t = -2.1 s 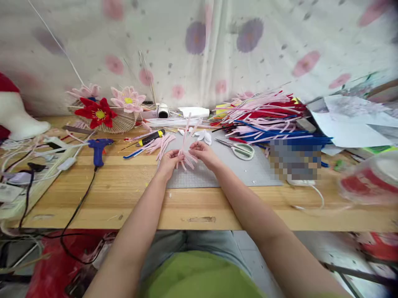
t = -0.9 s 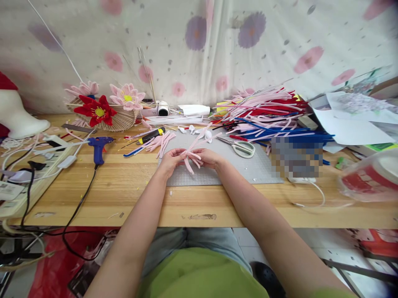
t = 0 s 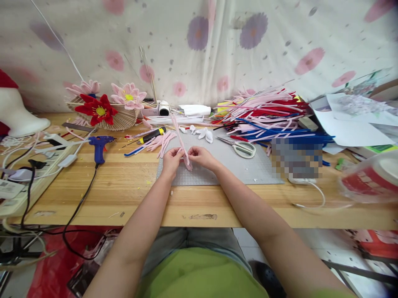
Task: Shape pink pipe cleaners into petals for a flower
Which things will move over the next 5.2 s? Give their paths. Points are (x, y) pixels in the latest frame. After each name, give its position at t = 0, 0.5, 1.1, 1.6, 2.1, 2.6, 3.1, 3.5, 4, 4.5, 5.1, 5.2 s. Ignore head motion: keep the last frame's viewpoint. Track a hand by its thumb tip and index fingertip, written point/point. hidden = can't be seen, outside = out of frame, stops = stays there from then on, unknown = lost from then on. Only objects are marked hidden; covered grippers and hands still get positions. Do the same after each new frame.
right hand: (184, 157)/(189, 157) (185, 155)/(190, 155) (192, 149)/(194, 150) (182, 160)/(185, 163) (193, 151)/(186, 144) (183, 162)/(186, 153) (190, 145)/(192, 148) (189, 147)/(191, 149) (186, 154)/(189, 157) (183, 155)/(188, 158) stops

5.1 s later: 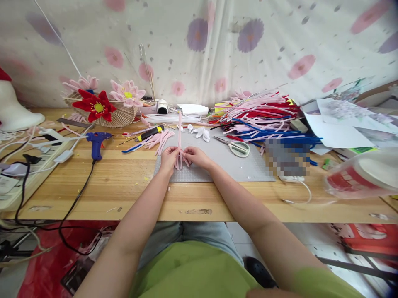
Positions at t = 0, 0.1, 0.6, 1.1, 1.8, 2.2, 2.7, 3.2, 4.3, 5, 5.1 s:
bunch of twisted pink pipe cleaners: (180, 152) (180, 153) (179, 152) (177, 152) (178, 150) (180, 151) (183, 151) (187, 151) (188, 151) stops
left hand: (182, 147)/(178, 149) (182, 147)/(178, 149) (181, 148)/(178, 149) (180, 147)/(176, 149) (179, 147)/(176, 147) (181, 147)/(185, 149) (186, 148)/(190, 150) (190, 151)/(190, 155) (192, 152)/(194, 153) (191, 158)/(186, 154) (190, 158)/(185, 154)
right hand: (179, 154)/(184, 156) (179, 154)/(184, 156) (179, 154)/(183, 156) (178, 156)/(182, 157) (176, 154)/(179, 160) (179, 153)/(179, 158) (180, 155)/(183, 162) (185, 148)/(186, 151) (188, 149)/(190, 151) (189, 152)/(193, 152) (190, 152)/(192, 152)

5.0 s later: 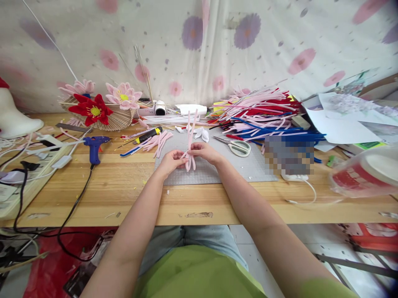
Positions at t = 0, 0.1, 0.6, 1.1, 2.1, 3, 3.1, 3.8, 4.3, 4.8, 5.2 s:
bunch of twisted pink pipe cleaners: (188, 154) (189, 154) (189, 154) (186, 155) (180, 154) (184, 152) (184, 152) (181, 152) (176, 153) (185, 152) (187, 152)
left hand: (190, 159)/(185, 155) (189, 159)/(184, 155) (190, 160)/(186, 156) (190, 161)/(186, 156) (181, 152)/(180, 154) (186, 153)/(184, 153) (185, 153)/(183, 151) (183, 150)/(182, 151) (177, 146)/(176, 149) (186, 151)/(184, 155) (187, 154)/(188, 155)
right hand: (188, 153)/(192, 153) (188, 153)/(191, 153) (188, 154)/(189, 154) (187, 157)/(184, 148) (185, 154)/(186, 148) (184, 148)/(188, 149) (184, 148)/(188, 149) (181, 153)/(185, 157) (175, 159)/(177, 162) (188, 148)/(185, 144) (187, 152)/(187, 153)

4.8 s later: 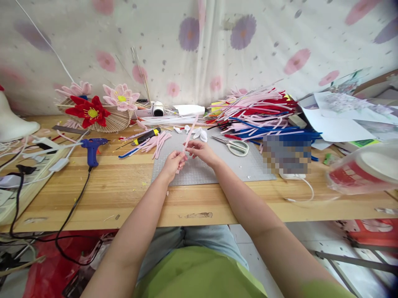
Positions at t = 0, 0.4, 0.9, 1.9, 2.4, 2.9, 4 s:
bunch of twisted pink pipe cleaners: (184, 152) (186, 153) (186, 149) (186, 145) (180, 152) (186, 153) (174, 152)
left hand: (185, 152)/(183, 156) (186, 155)/(187, 155) (183, 155)/(183, 154) (185, 151)/(184, 154) (180, 151)/(182, 152) (186, 153)/(186, 157) (174, 146)/(175, 148)
right hand: (187, 149)/(184, 144) (186, 153)/(186, 154) (185, 150)/(186, 151) (186, 145)/(187, 148) (189, 142)/(187, 136) (185, 149)/(186, 152) (175, 155)/(178, 159)

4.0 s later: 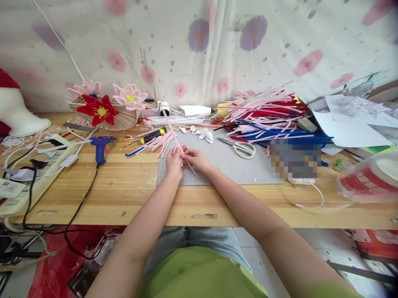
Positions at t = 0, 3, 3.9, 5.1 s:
bunch of twisted pink pipe cleaners: (180, 151) (185, 153) (193, 157) (192, 157)
left hand: (180, 146)/(181, 147) (190, 152)/(191, 156) (194, 152)/(190, 157) (198, 157)/(198, 157)
right hand: (181, 155)/(184, 158) (189, 151)/(187, 152) (194, 150)/(195, 150) (191, 144)/(192, 150)

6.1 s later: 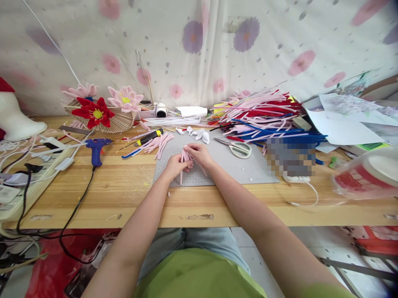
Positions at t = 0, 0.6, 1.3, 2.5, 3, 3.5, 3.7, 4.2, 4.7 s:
left hand: (195, 162)/(191, 160) (196, 153)/(194, 155) (196, 155)/(195, 159) (192, 159)/(195, 157) (192, 166)/(196, 159) (193, 157)/(195, 158) (192, 156)/(193, 160) (190, 151)/(192, 157) (187, 151)/(190, 154)

